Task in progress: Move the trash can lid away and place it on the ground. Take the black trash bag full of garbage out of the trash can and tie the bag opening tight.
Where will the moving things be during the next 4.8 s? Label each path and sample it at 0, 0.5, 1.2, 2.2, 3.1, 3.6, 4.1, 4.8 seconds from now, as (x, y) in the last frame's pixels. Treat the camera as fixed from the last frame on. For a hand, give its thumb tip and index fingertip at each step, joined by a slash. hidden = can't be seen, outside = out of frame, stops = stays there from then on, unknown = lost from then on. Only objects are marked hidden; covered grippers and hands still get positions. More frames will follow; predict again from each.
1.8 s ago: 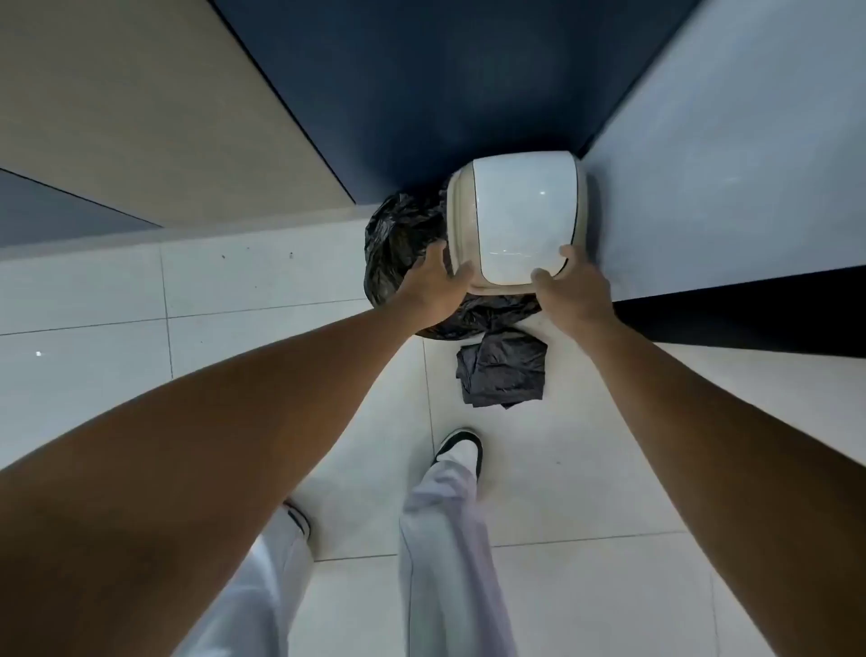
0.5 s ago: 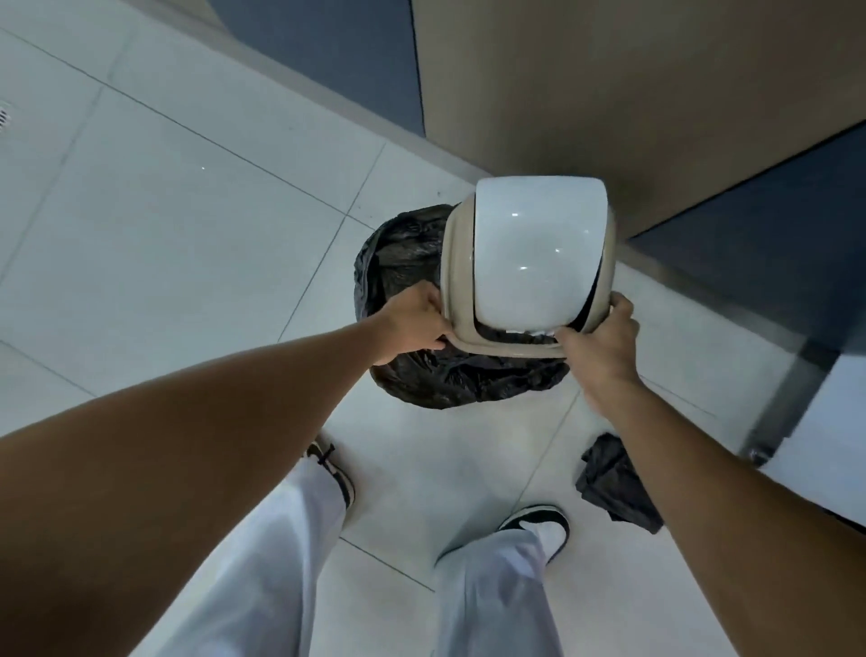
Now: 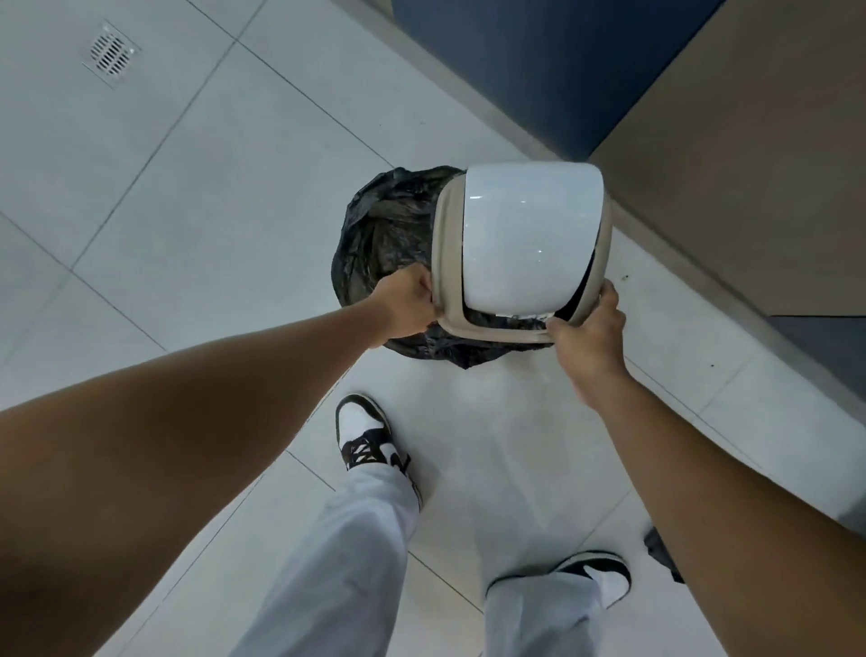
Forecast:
white and beige swing lid: (524, 252) (521, 244) (541, 248) (287, 344) (305, 312) (332, 329) stops
black trash bag full of garbage: (392, 251) (395, 242) (402, 288) (402, 288) (402, 288) (402, 288) (402, 288) (476, 293)
left hand: (436, 315)/(430, 297) (434, 303)/(439, 284) (494, 197)/(455, 164) (266, 323)/(223, 304) (296, 220)/(281, 208) unknown
right hand: (552, 319)/(592, 278) (548, 314)/(595, 263) (564, 205)/(626, 165) (300, 314)/(324, 280) (334, 254)/(344, 229) (312, 148)/(302, 107) (419, 117)/(413, 164) (569, 154)/(555, 170)

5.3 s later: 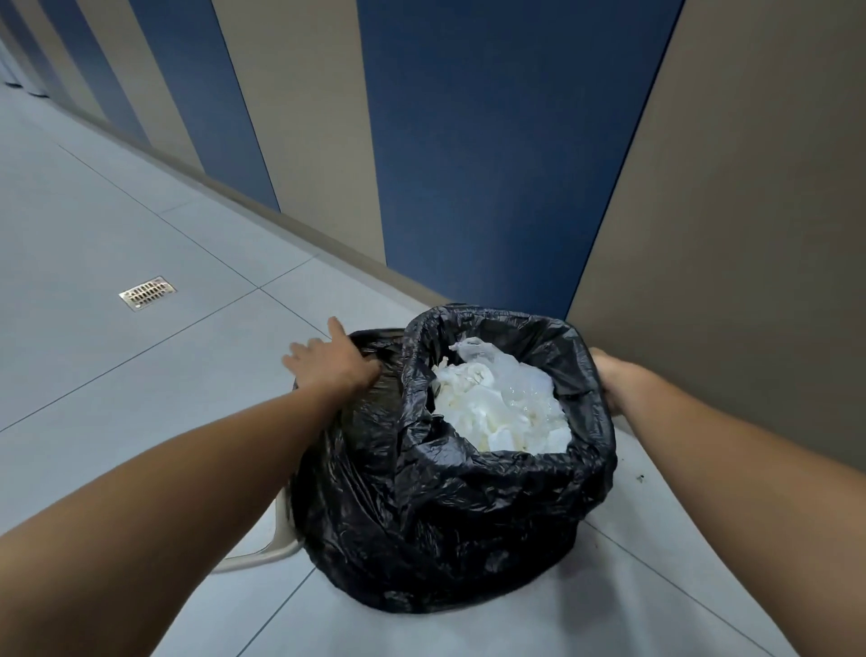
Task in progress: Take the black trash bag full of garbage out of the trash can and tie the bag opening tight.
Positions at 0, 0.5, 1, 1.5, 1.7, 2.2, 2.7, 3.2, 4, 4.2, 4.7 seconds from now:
black trash bag full of garbage: (460, 458) (487, 435) (499, 434) (498, 432) (497, 434) (504, 432) (502, 445) (511, 428) (508, 426) (502, 421) (500, 422)
left hand: (378, 363)/(332, 334) (382, 308)/(390, 321) (494, 289)/(492, 310) (483, 380)/(493, 283) (473, 401)/(505, 331) (468, 369)/(462, 267) (443, 404)/(406, 431) (481, 275)/(468, 274) (486, 231)/(473, 262) (429, 225)/(415, 247) (408, 237)/(398, 252)
right hand: (558, 367)/(561, 381) (585, 318)/(566, 321) (593, 303)/(582, 271) (554, 337)/(583, 242) (547, 348)/(547, 254) (565, 311)/(580, 302) (579, 368)/(612, 385) (546, 283)/(566, 282) (485, 265)/(483, 274) (478, 253)/(482, 246) (506, 295)/(528, 275)

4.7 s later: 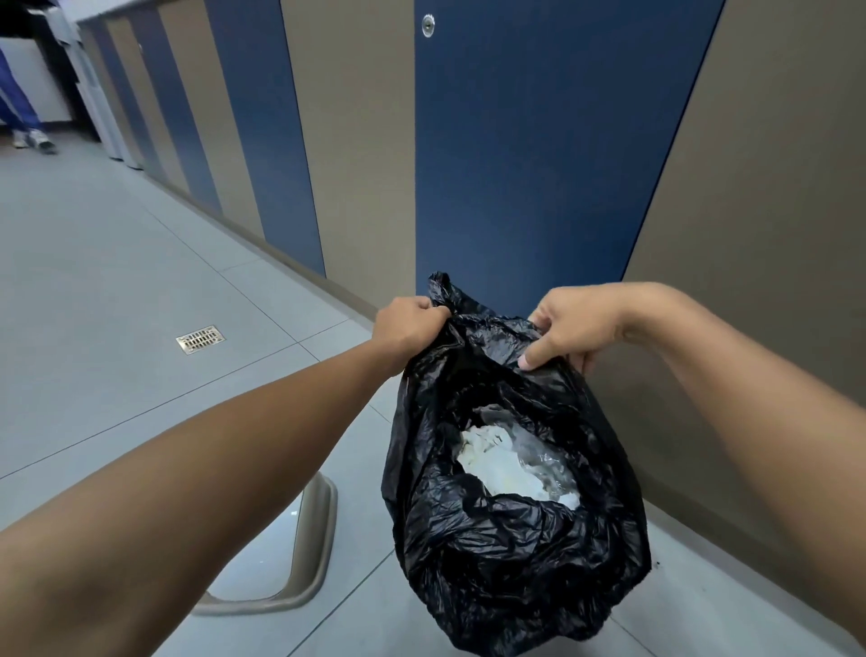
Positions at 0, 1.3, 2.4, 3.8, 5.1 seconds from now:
black trash bag full of garbage: (514, 481) (516, 471) (523, 467) (514, 486) (507, 435)
left hand: (443, 312)/(434, 324) (488, 291)/(479, 298) (517, 302)/(500, 271) (474, 311)/(469, 309) (519, 292)/(516, 314)
right hand: (525, 367)/(543, 352) (538, 290)/(544, 306) (524, 284)/(524, 301) (430, 364)/(479, 365) (508, 325)/(505, 317)

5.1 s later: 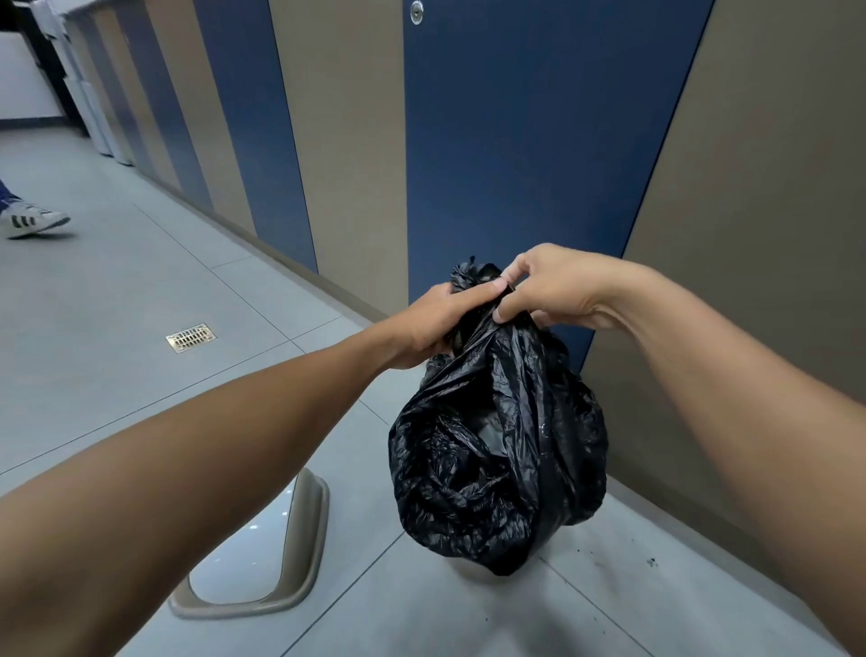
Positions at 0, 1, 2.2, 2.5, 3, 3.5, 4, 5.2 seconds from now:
black trash bag full of garbage: (498, 433) (489, 407) (492, 404) (497, 397) (514, 388) (511, 392) (533, 385) (532, 363)
left hand: (510, 286)/(508, 310) (449, 277)/(445, 292) (480, 273)/(471, 282) (472, 276)/(467, 282) (519, 269)/(521, 262) (518, 279)/(484, 219) (459, 283)/(461, 255) (509, 216)/(511, 192)
right hand: (498, 321)/(496, 313) (525, 332)/(553, 359) (490, 435)/(447, 400) (462, 330)/(471, 344) (516, 248)/(532, 249) (509, 285)/(477, 188) (572, 254)/(569, 248) (532, 222)/(539, 212)

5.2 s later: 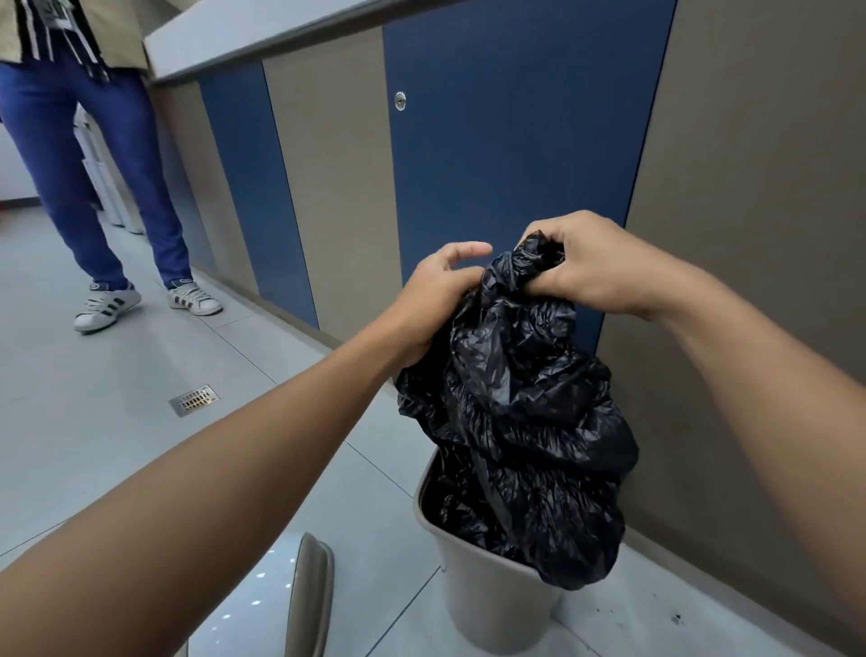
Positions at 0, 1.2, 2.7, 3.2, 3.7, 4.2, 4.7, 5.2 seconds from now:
black trash bag full of garbage: (525, 420) (550, 402) (508, 438) (495, 420) (472, 409) (498, 399) (494, 362) (537, 293)
beige plastic trash can: (498, 576) (498, 576) (498, 576) (498, 576) (498, 576) (520, 577) (526, 566) (550, 550)
left hand: (491, 282)/(492, 258) (570, 324)/(541, 304) (490, 324)/(515, 336) (506, 255)/(491, 261) (481, 260)/(480, 267) (448, 433)/(455, 441) (446, 442)/(454, 445) (460, 451)/(476, 452)
right hand: (513, 287)/(518, 277) (494, 196)/(491, 185) (474, 383)/(473, 403) (457, 387)/(476, 398) (451, 420)/(472, 426) (488, 372)/(480, 384) (501, 339)/(501, 334) (547, 189)/(530, 188)

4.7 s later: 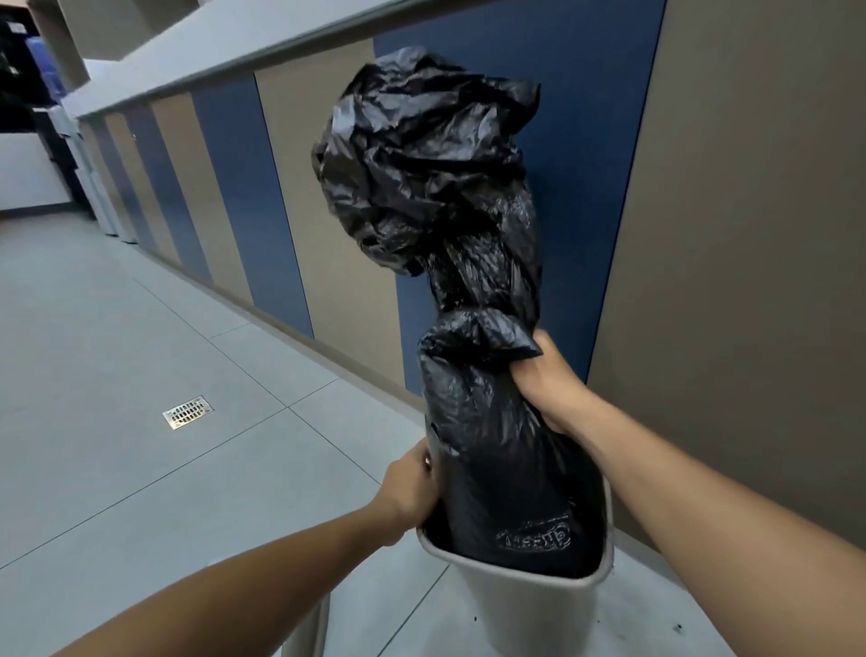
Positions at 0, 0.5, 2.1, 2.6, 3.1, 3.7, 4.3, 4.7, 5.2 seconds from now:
black trash bag full of garbage: (490, 373) (531, 304) (270, 321) (332, 438) (372, 512) (396, 512) (417, 486) (416, 505) (402, 493)
beige plastic trash can: (525, 580) (551, 563) (604, 545) stops
left hand: (442, 454)/(451, 456) (457, 462)/(472, 463) (271, 187)/(274, 199) unknown
right hand: (496, 349)/(496, 344) (539, 200)/(522, 199) unknown

